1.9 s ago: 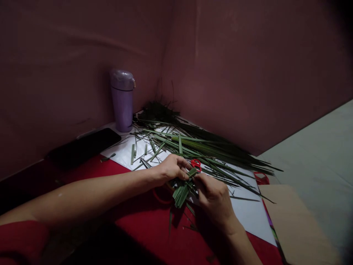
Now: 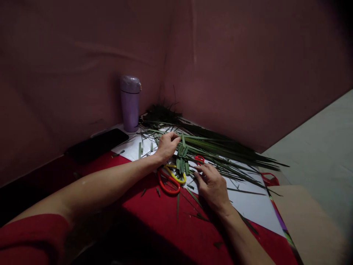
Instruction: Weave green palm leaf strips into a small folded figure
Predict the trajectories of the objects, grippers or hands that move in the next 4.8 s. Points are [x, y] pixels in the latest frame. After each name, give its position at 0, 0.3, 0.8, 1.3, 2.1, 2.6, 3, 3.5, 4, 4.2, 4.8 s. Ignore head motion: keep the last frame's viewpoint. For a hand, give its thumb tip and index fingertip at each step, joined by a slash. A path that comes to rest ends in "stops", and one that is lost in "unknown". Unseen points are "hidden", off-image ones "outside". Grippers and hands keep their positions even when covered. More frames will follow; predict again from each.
woven palm leaf figure: [183, 156] [181, 159] [182, 161] [190, 160] [193, 160] [197, 160] [200, 162] [202, 167] stops
left hand: [180, 138]/[180, 140] [178, 143]/[180, 142] [181, 154]/[182, 147] [187, 144]/[188, 140] [194, 154]/[195, 148] [196, 157]/[198, 150] [190, 156]/[195, 148] [197, 158]/[195, 156] [197, 159]/[198, 157] [196, 160]/[195, 158] [196, 158]/[194, 157]
right hand: [197, 172]/[194, 169] [196, 174]/[195, 175] [199, 171]/[197, 172] [202, 169]/[199, 167] [202, 168]/[199, 169] [210, 168]/[211, 158] [214, 166]/[211, 159] [215, 168]/[217, 152] [210, 170]/[210, 154] [211, 170]/[208, 156] [212, 169]/[210, 160]

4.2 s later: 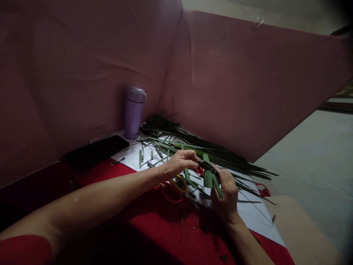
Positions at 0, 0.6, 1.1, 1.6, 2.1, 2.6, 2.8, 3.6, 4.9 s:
woven palm leaf figure: [209, 172] [210, 170] [206, 168] [202, 165] [199, 155] [165, 138] stops
left hand: [201, 166]/[199, 165] [200, 164]/[198, 164] [202, 169]/[200, 166] [200, 164]/[195, 167] [205, 168]/[209, 170] [180, 138]/[181, 143] [176, 137]/[178, 143] [189, 152]/[189, 158] [196, 154]/[197, 154]
right hand: [213, 178]/[210, 164] [215, 176]/[212, 167] [216, 176]/[213, 167] [214, 174]/[214, 168] [206, 174]/[200, 173] [199, 180]/[195, 176] [201, 179]/[198, 176] [200, 179]/[197, 183] [182, 198]/[175, 192]

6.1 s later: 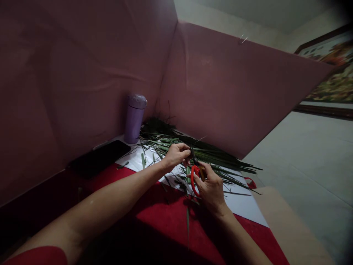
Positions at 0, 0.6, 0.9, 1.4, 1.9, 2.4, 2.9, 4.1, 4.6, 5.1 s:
large scissors with red and yellow handles: [195, 171] [195, 170] [205, 178] [185, 197] [189, 193] stops
fan-shaped bunch of palm leaves: hidden hidden hidden hidden hidden [224, 152] [224, 152] [224, 152] [224, 152] [216, 150]
left hand: [192, 153]/[192, 153] [194, 151]/[192, 153] [194, 151]/[192, 150] [186, 139]/[185, 148] [173, 149]/[170, 145] [165, 149]/[167, 146] [162, 148]/[164, 147] [172, 143]/[170, 143] [175, 147]/[173, 147] [175, 149]/[174, 150]
right hand: [195, 173]/[197, 163] [194, 171]/[198, 162] [204, 174]/[205, 166] [197, 187]/[192, 180] [197, 161]/[197, 165] [208, 149]/[202, 147] [220, 144]/[216, 142] [210, 148]/[206, 146] [206, 144]/[203, 141] [204, 144]/[205, 141]

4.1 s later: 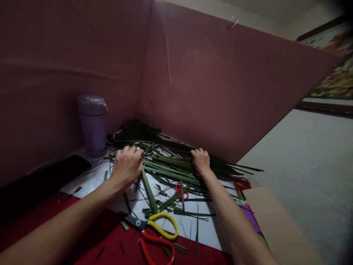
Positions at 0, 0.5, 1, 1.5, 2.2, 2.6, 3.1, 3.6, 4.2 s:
fan-shaped bunch of palm leaves: [212, 162] [212, 162] [204, 158] [205, 163] [163, 174] [176, 169] [184, 178] [180, 196] [181, 205]
left hand: [143, 158]/[142, 157] [147, 163]/[146, 162] [148, 166]/[147, 167] [148, 168]/[148, 170] [156, 178]/[165, 175] [164, 197]/[171, 176] [168, 183]/[166, 189] [171, 191]/[162, 202] [171, 191]/[165, 203]
right hand: [196, 157]/[192, 154] [192, 153]/[189, 149] [191, 151]/[192, 147] [188, 151]/[189, 147] [186, 179]/[177, 167] [177, 181]/[172, 173] [177, 190]/[178, 178] [176, 193]/[176, 185] [174, 195]/[176, 189]

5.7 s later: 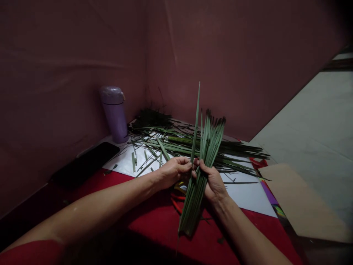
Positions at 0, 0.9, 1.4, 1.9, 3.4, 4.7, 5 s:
fan-shaped bunch of palm leaves: [202, 171] [241, 130] [215, 141] stops
single long palm leaf strip: [194, 147] [170, 140] [184, 154] [199, 162] [183, 151] [185, 153] [185, 154]
left hand: [194, 163]/[190, 167] [174, 139]/[174, 144] [186, 152]/[187, 157] [195, 163]/[194, 174] [188, 155]/[183, 159] [191, 159]/[186, 164] [190, 162]/[186, 159]
right hand: [199, 159]/[198, 161] [227, 113]/[224, 113] [189, 151]/[186, 155] [202, 155]/[204, 160] [189, 162]/[187, 169] [190, 161]/[191, 165] [190, 163]/[190, 165]

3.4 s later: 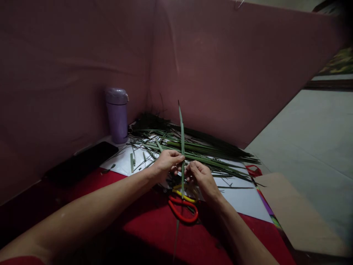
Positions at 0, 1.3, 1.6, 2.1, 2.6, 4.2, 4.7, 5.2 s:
single long palm leaf strip: [183, 153] [185, 155] [185, 156] [184, 158] [186, 161] [182, 158] [177, 152] [175, 150]
left hand: [188, 157]/[182, 161] [190, 161]/[186, 166] [189, 163]/[186, 161] [189, 159]/[183, 162] [189, 164]/[186, 164] [186, 155]/[183, 156] [179, 151]/[176, 152] [176, 149]/[174, 150]
right hand: [188, 163]/[187, 171] [190, 163]/[190, 168] [189, 165]/[189, 167] [193, 165]/[194, 169] [200, 163]/[202, 166] [349, 180]/[339, 174] [205, 174]/[199, 173] [202, 165]/[197, 161]

